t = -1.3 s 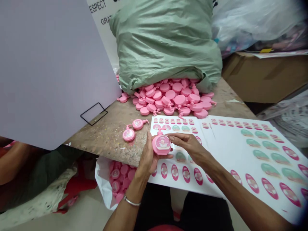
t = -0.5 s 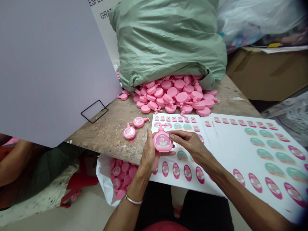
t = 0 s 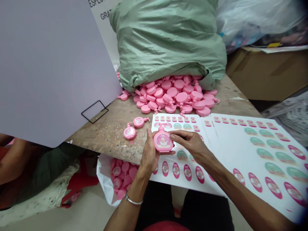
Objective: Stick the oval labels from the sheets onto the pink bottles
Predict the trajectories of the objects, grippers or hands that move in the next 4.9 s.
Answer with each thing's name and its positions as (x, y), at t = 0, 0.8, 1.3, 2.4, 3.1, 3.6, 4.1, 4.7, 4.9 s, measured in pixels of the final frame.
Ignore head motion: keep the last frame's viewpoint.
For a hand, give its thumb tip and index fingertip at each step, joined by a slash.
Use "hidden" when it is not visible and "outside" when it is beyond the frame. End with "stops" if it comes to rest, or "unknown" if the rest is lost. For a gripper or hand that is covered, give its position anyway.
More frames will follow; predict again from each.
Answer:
pink pump bottle: (163, 142) (155, 141) (141, 133) stops
pink pump bottle: hidden hidden (185, 105) (163, 128) (163, 128) (163, 127) (165, 130) (170, 138) (170, 137)
small black blade tool: (175, 134) (181, 123) (182, 108) (178, 124) (179, 123) (176, 123) (183, 124) (189, 135) (188, 134)
pink oval label: (163, 141) (155, 140) hidden (140, 133) stops
pink oval label: (167, 126) (167, 126) (167, 126) hidden hidden (170, 124) (169, 127) (172, 136) (171, 136)
left hand: (150, 128)/(164, 129) (151, 133)/(154, 139) (145, 128)/(145, 125) (166, 121)/(164, 121) (165, 121)/(164, 120) (164, 120)/(164, 120) (159, 118)/(165, 120) (159, 123)/(172, 126) (158, 123)/(171, 125)
right hand: (170, 136)/(167, 133) (172, 128)/(181, 117) (184, 109)/(180, 109) (177, 123)/(177, 125) (176, 122)/(177, 124) (171, 123)/(175, 123) (177, 123)/(175, 121) (180, 134)/(177, 131) (179, 134)/(177, 129)

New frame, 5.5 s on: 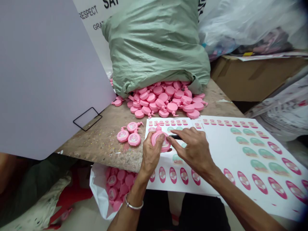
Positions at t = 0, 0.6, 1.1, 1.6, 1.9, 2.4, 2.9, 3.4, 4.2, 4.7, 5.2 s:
pink pump bottle: (123, 136) (120, 133) (112, 126) stops
pink pump bottle: (161, 142) (136, 136) (133, 136) stops
pink pump bottle: hidden (188, 107) (171, 129) (150, 142) (154, 149) (149, 135) (149, 134) (148, 135) (152, 145) (153, 144) (158, 145)
small black blade tool: (175, 137) (189, 106) (182, 134) (164, 130) (165, 133) (162, 124) (161, 128) (160, 127) (165, 132) (170, 138) (173, 141)
pink oval label: (163, 142) (136, 135) (133, 135) stops
pink oval label: hidden (153, 129) (153, 129) (153, 129) (153, 129) (153, 129) (153, 129) (153, 129) (152, 128) (156, 140) (158, 144)
left hand: (164, 133)/(163, 133) (135, 131)/(133, 132) (167, 129)/(166, 125) (148, 133)/(150, 134) (152, 140)/(158, 142) (148, 128)/(147, 127) (152, 128)/(149, 127) (152, 129)/(150, 128) (157, 140)/(157, 139) (144, 131)/(155, 133) (145, 132)/(158, 133)
right hand: (169, 137)/(172, 130) (191, 110)/(192, 105) (173, 131)/(176, 131) (160, 130)/(159, 131) (156, 136)/(160, 139) (159, 124)/(160, 126) (160, 128)/(160, 129) (160, 128)/(160, 129) (153, 124)/(160, 126) (162, 139)/(160, 136) (164, 143)/(162, 139)

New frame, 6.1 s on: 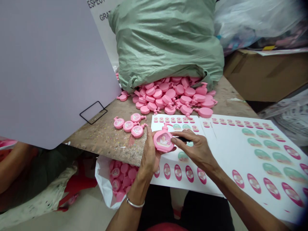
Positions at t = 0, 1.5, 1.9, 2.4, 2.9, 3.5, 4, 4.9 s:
pink pump bottle: (138, 132) (134, 123) (132, 125) stops
pink pump bottle: (164, 141) (138, 128) (138, 131) stops
pink pump bottle: (205, 112) (204, 112) (153, 151) (131, 160) (199, 165) (166, 153) (151, 150) (154, 158)
small black blade tool: (181, 138) (213, 121) (185, 163) (195, 182) outside (285, 190) (185, 144) (177, 146)
white label sheet: (182, 150) (182, 150) (181, 148) (184, 148) (269, 173) (266, 161) (260, 158) (260, 158)
pink oval label: (138, 131) (134, 123) stops
pink oval label: (164, 140) hidden (138, 130) stops
left hand: (151, 127)/(164, 126) (157, 124)/(154, 120) (150, 142)/(153, 139) (134, 157)/(132, 148) (210, 160)/(205, 156) (175, 149)/(172, 148) (158, 145)/(156, 143) (158, 151)/(159, 148)
right hand: (171, 139)/(170, 135) (202, 110)/(199, 118) (182, 179)/(183, 155) (201, 179)/(194, 182) outside/(288, 227) (277, 189)/(273, 189) (182, 144)/(181, 146) (173, 145)/(173, 147)

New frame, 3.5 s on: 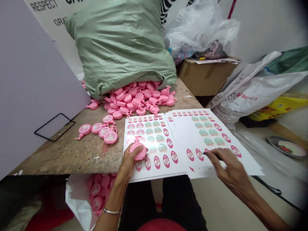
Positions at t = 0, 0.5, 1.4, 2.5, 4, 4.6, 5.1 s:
pink pump bottle: (138, 151) (123, 152) (124, 159) (128, 158) (132, 158) (134, 157) (104, 148)
small black blade tool: (212, 155) (152, 140) (147, 143) (152, 139) (144, 150) (139, 142) (157, 112)
pink oval label: hidden (142, 150) (142, 150) (143, 143) (133, 157) (136, 156) (120, 152)
left hand: (143, 146)/(142, 145) (129, 146)/(128, 145) (127, 151)/(130, 149) (127, 149)/(133, 148) (119, 147)/(135, 146) (126, 149)/(132, 150) (102, 140)/(100, 139)
right hand: (208, 156)/(207, 156) (150, 140)/(150, 142) (144, 143)/(144, 145) (145, 141)/(148, 142) (137, 151)/(135, 149) (134, 149)/(141, 133) (157, 112)/(159, 111)

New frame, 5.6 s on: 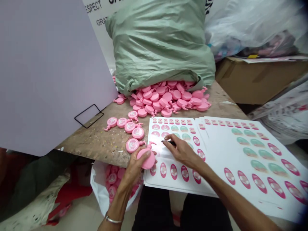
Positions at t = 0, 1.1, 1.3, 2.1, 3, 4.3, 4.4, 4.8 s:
pink pump bottle: (132, 145) (132, 145) (132, 145) (132, 145) (132, 145) (132, 145) (128, 137) (121, 130)
pink pump bottle: (146, 158) (148, 163) (148, 163) (153, 163) (153, 162) (139, 152) (137, 148) (132, 143)
small black blade tool: (170, 142) (166, 149) (170, 141) (171, 159) (171, 157) (177, 119) (173, 113) (172, 110)
pink oval label: (132, 144) (132, 144) (132, 144) (132, 144) (132, 144) (132, 144) (128, 137) (121, 129)
pink oval label: hidden (154, 152) (158, 142) (153, 163) (154, 162) (140, 151) (137, 148) (132, 142)
left hand: (153, 152)/(154, 149) (151, 156)/(150, 152) (149, 156)/(147, 152) (143, 150)/(153, 149) (144, 149)/(154, 147) (141, 146)/(140, 145) (137, 141)/(136, 140) (133, 139)/(132, 134)
right hand: (163, 144)/(163, 144) (157, 148)/(163, 150) (162, 140)/(167, 146) (159, 159)/(157, 155) (160, 158)/(158, 154) (171, 120)/(174, 119) (166, 114)/(173, 114) (164, 113)/(172, 112)

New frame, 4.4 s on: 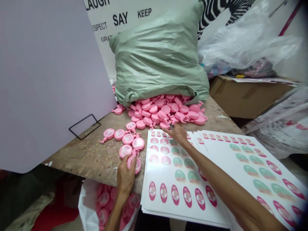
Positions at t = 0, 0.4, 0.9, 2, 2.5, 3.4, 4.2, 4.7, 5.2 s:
pink pump bottle: (126, 151) (118, 144) stops
pink pump bottle: (134, 164) (130, 159) (129, 161) (129, 161) (129, 161) (129, 161) (129, 161) (129, 161) (112, 152)
pink pump bottle: (165, 125) (166, 124) (156, 174) (147, 165) (147, 166) (156, 173) (157, 173) (155, 172) (133, 154)
small black blade tool: (172, 126) (171, 123) (166, 175) (165, 157) (165, 156) (171, 166) (172, 166) (169, 152) (176, 123)
pink oval label: (126, 151) (118, 144) stops
pink oval label: (135, 164) (130, 157) (129, 160) (129, 160) (129, 160) (129, 160) (129, 160) (129, 160) (112, 151)
pink oval label: (166, 160) (166, 160) hidden hidden (155, 159) (157, 172) (158, 171) (155, 170) (144, 163)
left hand: (136, 156)/(134, 155) (131, 155)/(130, 149) (152, 164)/(164, 164) (150, 158)/(150, 154) (149, 160)/(149, 156) (148, 159)/(156, 157) (149, 158)/(158, 156) (150, 162)/(151, 161) (132, 147)/(129, 144)
right hand: (165, 127)/(172, 127) (163, 125)/(171, 125) (157, 184)/(161, 164) (162, 156)/(164, 158) (157, 155)/(162, 156) (162, 166)/(159, 162) (163, 165)/(159, 161) (162, 158)/(166, 145) (178, 123)/(177, 124)

